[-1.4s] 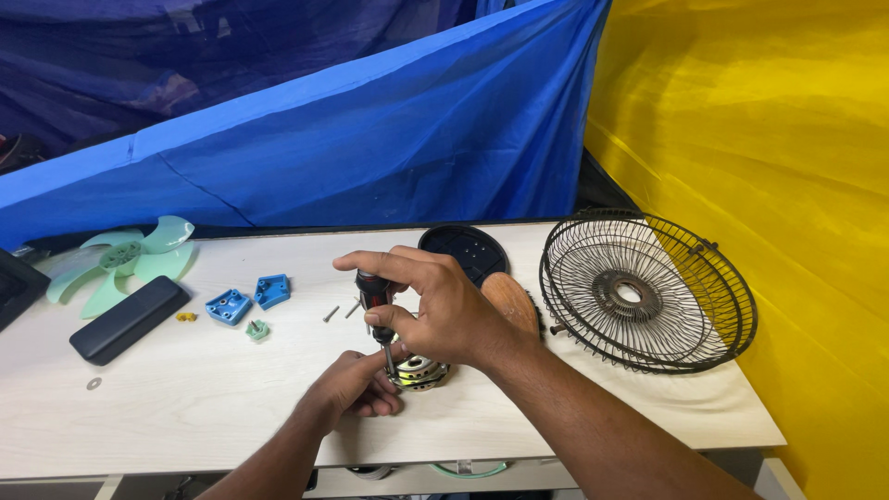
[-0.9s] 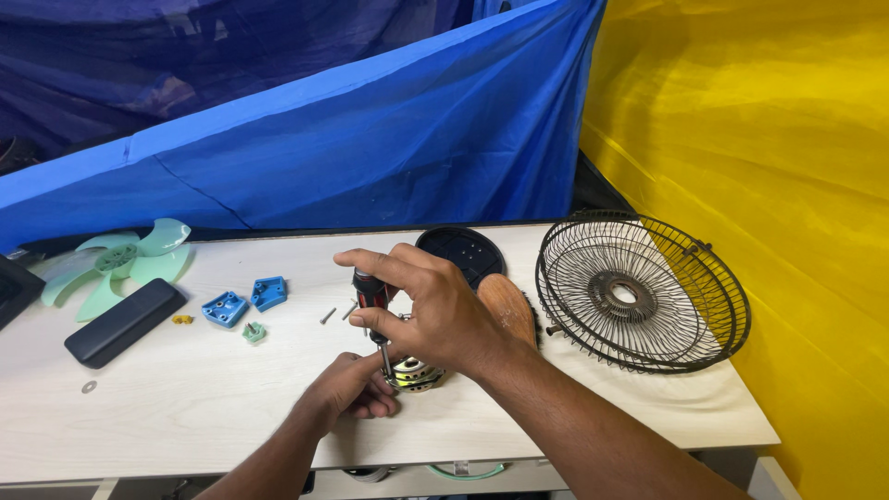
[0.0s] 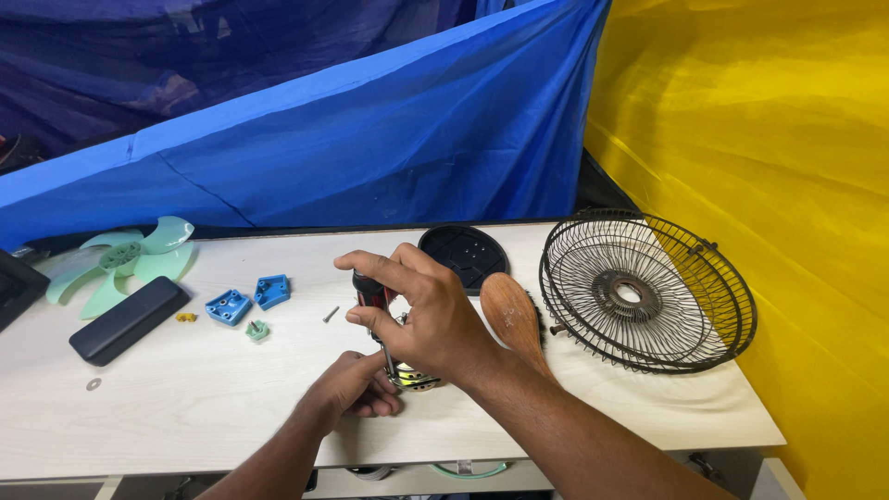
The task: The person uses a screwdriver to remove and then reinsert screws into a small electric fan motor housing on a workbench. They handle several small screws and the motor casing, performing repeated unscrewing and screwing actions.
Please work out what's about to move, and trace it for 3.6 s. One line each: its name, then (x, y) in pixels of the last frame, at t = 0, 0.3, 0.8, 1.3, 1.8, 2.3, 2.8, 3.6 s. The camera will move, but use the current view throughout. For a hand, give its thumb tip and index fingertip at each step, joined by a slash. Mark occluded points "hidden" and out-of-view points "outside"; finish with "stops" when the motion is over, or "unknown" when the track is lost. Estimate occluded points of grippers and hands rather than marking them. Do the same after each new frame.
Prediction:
right hand: (349, 318)/(339, 264) (367, 318)/(337, 256) (353, 319)/(335, 269) (369, 316)/(342, 257) (345, 322)/(346, 266) (364, 312)/(341, 252) (349, 311)/(349, 268) (344, 314)/(344, 268)

